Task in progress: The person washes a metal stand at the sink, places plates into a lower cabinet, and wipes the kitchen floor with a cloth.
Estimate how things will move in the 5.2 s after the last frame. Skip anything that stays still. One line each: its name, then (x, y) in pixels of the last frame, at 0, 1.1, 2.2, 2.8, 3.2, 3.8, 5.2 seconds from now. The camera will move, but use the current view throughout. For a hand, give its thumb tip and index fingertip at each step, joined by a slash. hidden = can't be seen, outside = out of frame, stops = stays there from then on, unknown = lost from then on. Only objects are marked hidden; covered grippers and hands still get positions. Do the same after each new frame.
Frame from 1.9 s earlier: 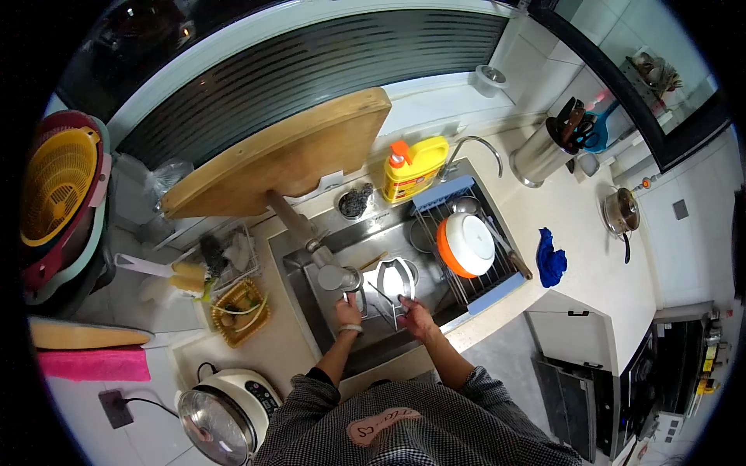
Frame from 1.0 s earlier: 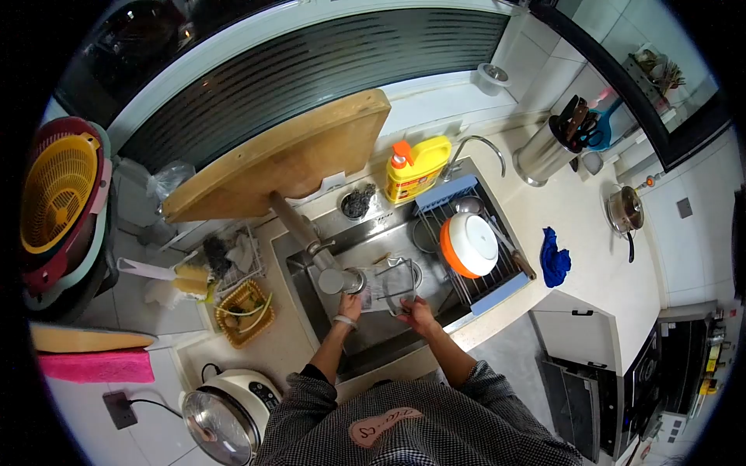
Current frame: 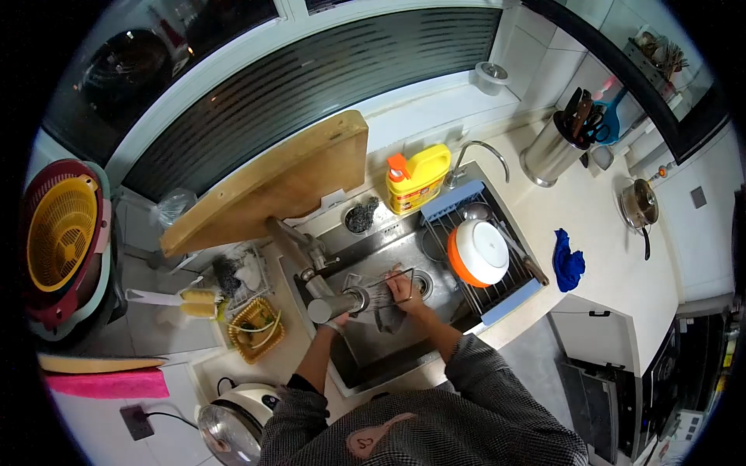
stainless steel lid stand: (379, 295) (389, 320) (379, 285) (383, 285) (388, 289) (389, 292) (394, 305)
left hand: (348, 302)/(345, 295) (370, 308)/(373, 303) (386, 286)/(379, 272) (365, 290)/(369, 282) (367, 291)/(365, 281) (381, 299)/(377, 288) (367, 302)/(376, 297)
right hand: (389, 281)/(386, 277) (376, 278)/(378, 262) (384, 288)/(389, 287) (365, 310)/(357, 300) (376, 310)/(373, 288) (407, 300)/(406, 298) (368, 291)/(374, 265)

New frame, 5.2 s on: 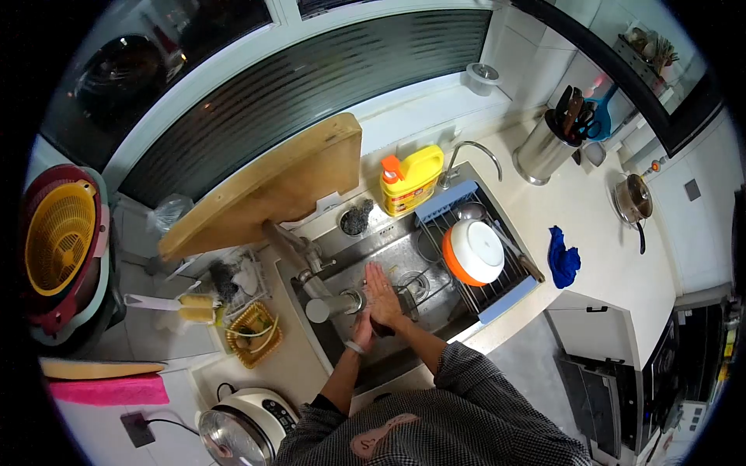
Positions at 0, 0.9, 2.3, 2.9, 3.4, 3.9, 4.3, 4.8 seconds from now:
stainless steel lid stand: (390, 305) (376, 293) (387, 290) (376, 294) (379, 287) (390, 295) stops
left hand: (364, 303)/(373, 298) (358, 306)/(367, 301) (360, 295)/(371, 283) (346, 292)/(351, 284) (368, 284)/(360, 272) (374, 313)/(374, 302) (363, 315)/(362, 306) (356, 312)/(352, 308)
right hand: (365, 292)/(370, 266) (367, 309)/(377, 296) (365, 294)/(366, 267) (383, 324)/(365, 303) (405, 301)/(401, 283) (395, 320)/(397, 315) (391, 309)/(390, 319) (407, 298)/(408, 292)

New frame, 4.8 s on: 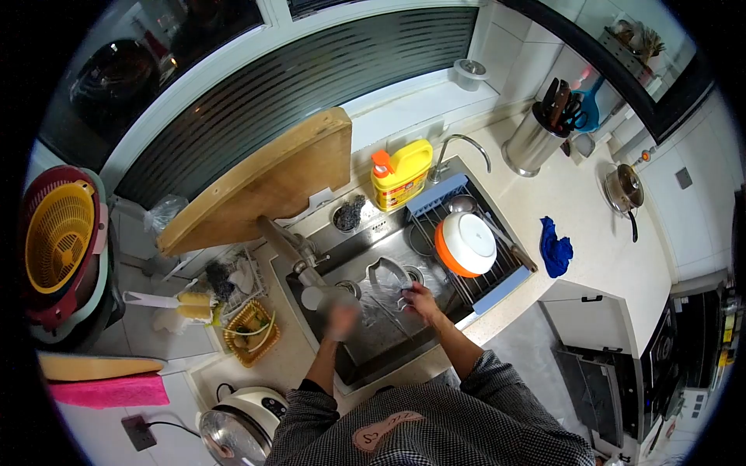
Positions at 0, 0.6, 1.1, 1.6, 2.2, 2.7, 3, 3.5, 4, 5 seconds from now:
stainless steel lid stand: (385, 294) (401, 289) (394, 299) (386, 312) (386, 312) (384, 304) (383, 299) (387, 296) (377, 292) (382, 289)
grey-white dishcloth: (242, 274) (239, 270) (244, 274) (372, 288) (370, 285) (368, 296) (368, 294) (372, 282) (370, 305) (365, 289)
left hand: (351, 308)/(348, 305) (253, 275)/(245, 265) (245, 270)/(244, 268) (378, 307)/(382, 293) (378, 306)/(385, 294) (352, 302)/(359, 298) (339, 300)/(344, 293) (368, 306)/(367, 295) (347, 298)/(367, 294) (342, 299)/(362, 291)
right hand: (402, 292)/(402, 285) (419, 274)/(419, 275) (417, 272)/(411, 276) (392, 285)/(390, 290) (392, 277)/(387, 287) (413, 264)/(408, 266) (412, 284)/(410, 280) (368, 298)/(372, 285) (366, 315)/(363, 306) (358, 314)/(359, 292)

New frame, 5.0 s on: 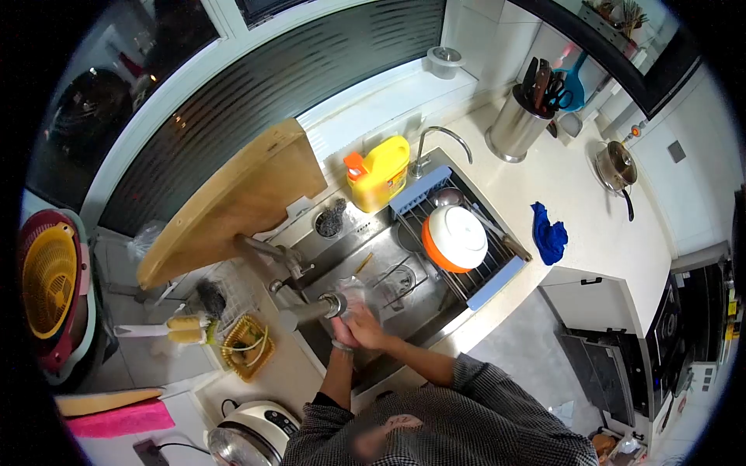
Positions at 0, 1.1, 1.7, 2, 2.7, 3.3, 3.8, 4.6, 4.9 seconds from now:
stainless steel lid stand: (371, 294) (361, 293) (358, 293) (351, 303) (374, 303) (363, 296) (353, 295) stops
grey-white dishcloth: (353, 296) (357, 309) (362, 316) (357, 301) (384, 264) (371, 281) (357, 280) (377, 295) (390, 288)
left hand: (331, 308)/(351, 297) (325, 301)/(336, 289) (323, 299)/(330, 291) (332, 301)/(346, 290) (355, 295)/(354, 289) (346, 292)/(356, 284) (335, 300)/(335, 283) (319, 296)/(321, 278) (314, 297)/(321, 286)
right hand: (349, 321)/(348, 299) (352, 333)/(354, 308) (360, 333)/(360, 307) (353, 318)/(349, 299) (384, 276)/(385, 269) (376, 288)/(372, 275) (355, 297)/(357, 282) (381, 311)/(379, 301) (389, 297)/(390, 284)

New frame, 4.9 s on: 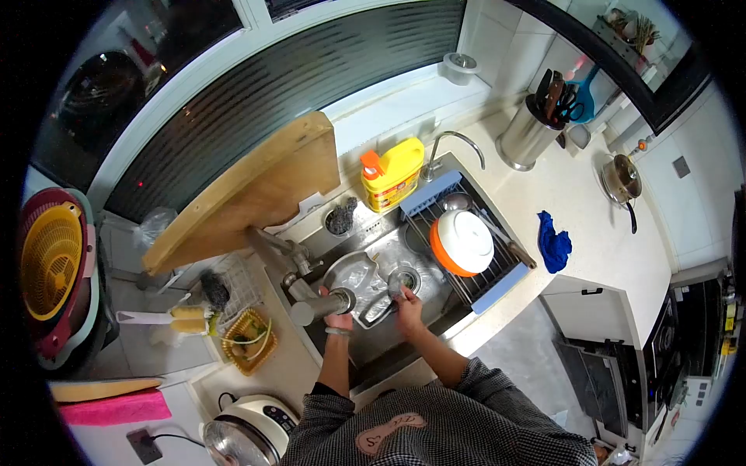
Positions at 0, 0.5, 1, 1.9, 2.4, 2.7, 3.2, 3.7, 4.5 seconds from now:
stainless steel lid stand: (359, 288) (369, 298) (358, 296) (333, 280) (343, 291) (353, 304) (355, 310) (357, 317) (365, 303)
grey-white dishcloth: (396, 288) (375, 304) (407, 310) (410, 301) (402, 284) (411, 279) (418, 274) (419, 274) (374, 319)
left hand: (321, 293)/(328, 283) (361, 288)/(365, 287) (362, 317)/(365, 302) (329, 285)/(327, 252) (326, 287)/(332, 268) (351, 318)/(344, 294) (355, 326)/(348, 308) (359, 332)/(348, 308) (365, 304)/(357, 297)
right hand: (395, 297)/(397, 284) (382, 311)/(379, 299) (417, 303)/(405, 301) (405, 290)/(403, 281) (407, 269)/(399, 273) (413, 260)/(407, 270) (410, 263)/(403, 263) (417, 255)/(414, 275) (368, 329)/(369, 325)

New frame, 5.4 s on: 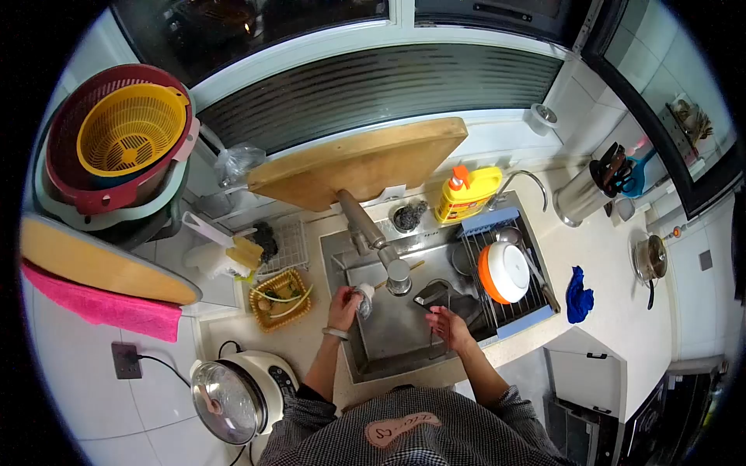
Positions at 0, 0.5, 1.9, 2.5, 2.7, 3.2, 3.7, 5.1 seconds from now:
stainless steel lid stand: (443, 305) (448, 304) (480, 281) (538, 283) (549, 283) (556, 272) (544, 255) (543, 236)
grey-white dishcloth: (364, 299) (340, 260) hidden hidden hidden hidden hidden hidden
blue cloth: (578, 297) (578, 297) (587, 287) (564, 270) (559, 253) (579, 243) (569, 250) (548, 263)
left hand: (357, 291)/(353, 293) (328, 255)/(322, 257) (453, 273)/(452, 268) (523, 278)/(518, 268) (527, 282)/(521, 266) (554, 294)/(551, 280) (536, 292)/(532, 282) (533, 277)/(530, 257)
right hand: (443, 307)/(431, 310) (448, 312)/(437, 315) (584, 293)/(590, 282) (571, 272)/(577, 257) (572, 250)/(568, 239) (582, 240)/(590, 229) (563, 261)/(577, 245) (569, 256)/(559, 249)

